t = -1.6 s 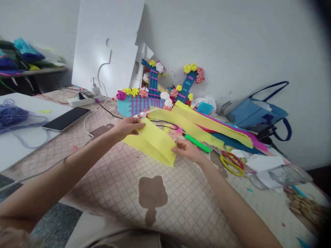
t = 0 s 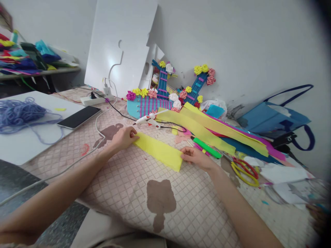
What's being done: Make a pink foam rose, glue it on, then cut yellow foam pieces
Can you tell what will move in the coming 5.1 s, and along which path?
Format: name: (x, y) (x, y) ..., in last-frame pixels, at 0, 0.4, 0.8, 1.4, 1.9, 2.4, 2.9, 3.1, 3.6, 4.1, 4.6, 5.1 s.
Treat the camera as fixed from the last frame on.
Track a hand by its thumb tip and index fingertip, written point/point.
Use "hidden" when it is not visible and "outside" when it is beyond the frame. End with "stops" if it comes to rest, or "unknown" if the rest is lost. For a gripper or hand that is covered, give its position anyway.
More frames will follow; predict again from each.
yellow foam strip: (158, 151) (158, 151) (158, 151) (178, 161) stops
left hand: (137, 138)/(136, 135) (137, 137)/(135, 134) (136, 137)/(135, 134) (147, 139)/(146, 139) (157, 151)/(160, 145) (156, 147)/(158, 144) (156, 145)/(155, 146) (156, 145)/(156, 145) (161, 142)/(162, 144) (174, 191)/(174, 164) (173, 188)/(175, 164) (172, 187)/(174, 164)
right hand: (180, 156)/(182, 157) (176, 156)/(182, 157) (176, 157)/(180, 152) (199, 165)/(196, 157) (199, 165)/(196, 156) (198, 165)/(195, 156) (197, 165)/(195, 156) (197, 165)/(195, 156) (197, 165)/(196, 157) (197, 165)/(195, 157) (199, 159)/(198, 150) (183, 185)/(184, 162)

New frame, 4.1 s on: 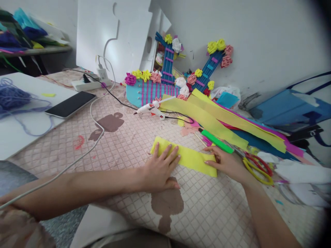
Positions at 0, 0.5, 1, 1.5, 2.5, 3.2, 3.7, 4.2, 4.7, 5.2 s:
yellow foam strip: (184, 156) (184, 156) (184, 156) (184, 156) (182, 156) (184, 156) (187, 157) (185, 156) (182, 148) (183, 148)
left hand: (181, 190)/(181, 160) (180, 187)/(181, 159) (179, 186)/(180, 159) (179, 185)/(180, 159) (180, 187)/(181, 158) (178, 187)/(181, 159) (183, 178)/(187, 155) (198, 155)/(196, 148) (190, 144)/(176, 143) (182, 147)/(175, 147)
right hand: (206, 161)/(203, 151) (210, 156)/(208, 145) (190, 183)/(192, 157) (227, 166)/(221, 162) (206, 182)/(205, 161) (218, 180)/(216, 161) (212, 154)/(207, 152) (208, 156)/(210, 154) (216, 148)/(216, 151) (217, 148)/(217, 150)

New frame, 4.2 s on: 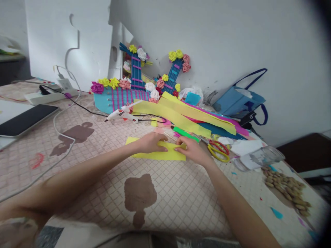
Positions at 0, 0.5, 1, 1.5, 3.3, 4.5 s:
yellow foam strip: (157, 153) (152, 146) (153, 146) (154, 147) (142, 150) (151, 152)
scissors with red and yellow handles: (214, 147) (214, 147) (214, 147) (214, 147) (212, 147) (253, 119)
left hand: (166, 149)/(166, 144) (157, 141)/(146, 143) (151, 145)/(147, 147) (149, 151)/(145, 150) (137, 148)/(134, 145) (165, 147)/(161, 147)
right hand: (175, 148)/(177, 147) (180, 141)/(181, 143) (182, 140)/(184, 142) (182, 141)/(184, 143) (213, 150)/(219, 149) (248, 125)/(238, 125)

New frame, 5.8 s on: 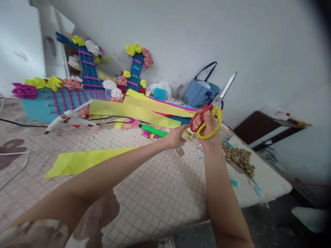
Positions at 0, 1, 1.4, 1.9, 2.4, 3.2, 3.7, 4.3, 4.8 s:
yellow foam strip: (90, 159) (90, 159) (91, 163) (65, 156) (47, 157) (51, 156) (52, 157) (49, 158) (49, 163)
scissors with red and yellow handles: (213, 109) (184, 122) (175, 126) (143, 150) (132, 164) (135, 163) (134, 163) stops
left hand: (183, 140)/(187, 131) (124, 149)/(124, 147) (130, 157)/(128, 150) (110, 139)/(112, 139) (103, 132)/(106, 131) (104, 132)/(105, 132) (106, 133)/(104, 133) (106, 138)/(109, 135) (103, 145)/(110, 139)

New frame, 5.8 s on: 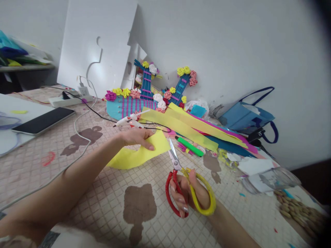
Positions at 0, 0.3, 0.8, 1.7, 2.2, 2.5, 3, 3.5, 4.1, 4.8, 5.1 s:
yellow foam strip: (140, 155) (139, 155) (140, 157) (140, 158) (142, 160) (142, 161) (142, 161) (141, 160) (145, 163) (146, 169) (149, 169)
scissors with red and yellow handles: (180, 174) (180, 175) (180, 175) (178, 174) (179, 175) (179, 174) (179, 174) (179, 173) (186, 145) (181, 152) (188, 149)
left hand: (153, 151)/(156, 148) (152, 150)/(156, 147) (152, 154)/(157, 150) (153, 156)/(158, 152) (155, 161)/(160, 157) (155, 162)/(162, 158) (154, 160)/(161, 157) (153, 160)/(160, 156) (168, 155)/(167, 147) (177, 156)/(171, 155) (172, 159)/(169, 152)
right hand: (192, 168)/(175, 189) (191, 169)/(175, 190) (191, 170)/(173, 191) (190, 172)/(174, 190) (191, 170)/(171, 189) (190, 170)/(171, 189) (190, 169)/(174, 189) (192, 169)/(175, 187) (173, 153)/(180, 151) (168, 161)/(174, 157) (179, 154)/(182, 153)

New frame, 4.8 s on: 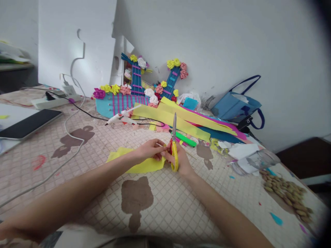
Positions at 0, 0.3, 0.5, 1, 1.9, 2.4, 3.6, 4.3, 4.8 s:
yellow foam strip: (141, 163) (143, 163) (145, 162) (148, 163) (158, 158) (154, 165) (153, 157) (152, 154) (148, 154)
scissors with red and yellow handles: (173, 144) (180, 140) (184, 144) (205, 149) stops
left hand: (170, 148)/(165, 148) (166, 151)/(162, 145) (165, 154)/(162, 148) (165, 153)/(162, 152) (159, 149)/(156, 148) (142, 158)/(147, 154) (150, 144)/(148, 143) (153, 146)/(149, 148) (152, 144)/(148, 145)
right hand: (161, 153)/(168, 150) (172, 146)/(175, 144) (185, 145)/(189, 143) (203, 151)/(207, 152) (171, 156)/(172, 154) (163, 155)/(166, 160) (154, 153)/(160, 154) (155, 145)/(155, 147) (154, 147)/(156, 148)

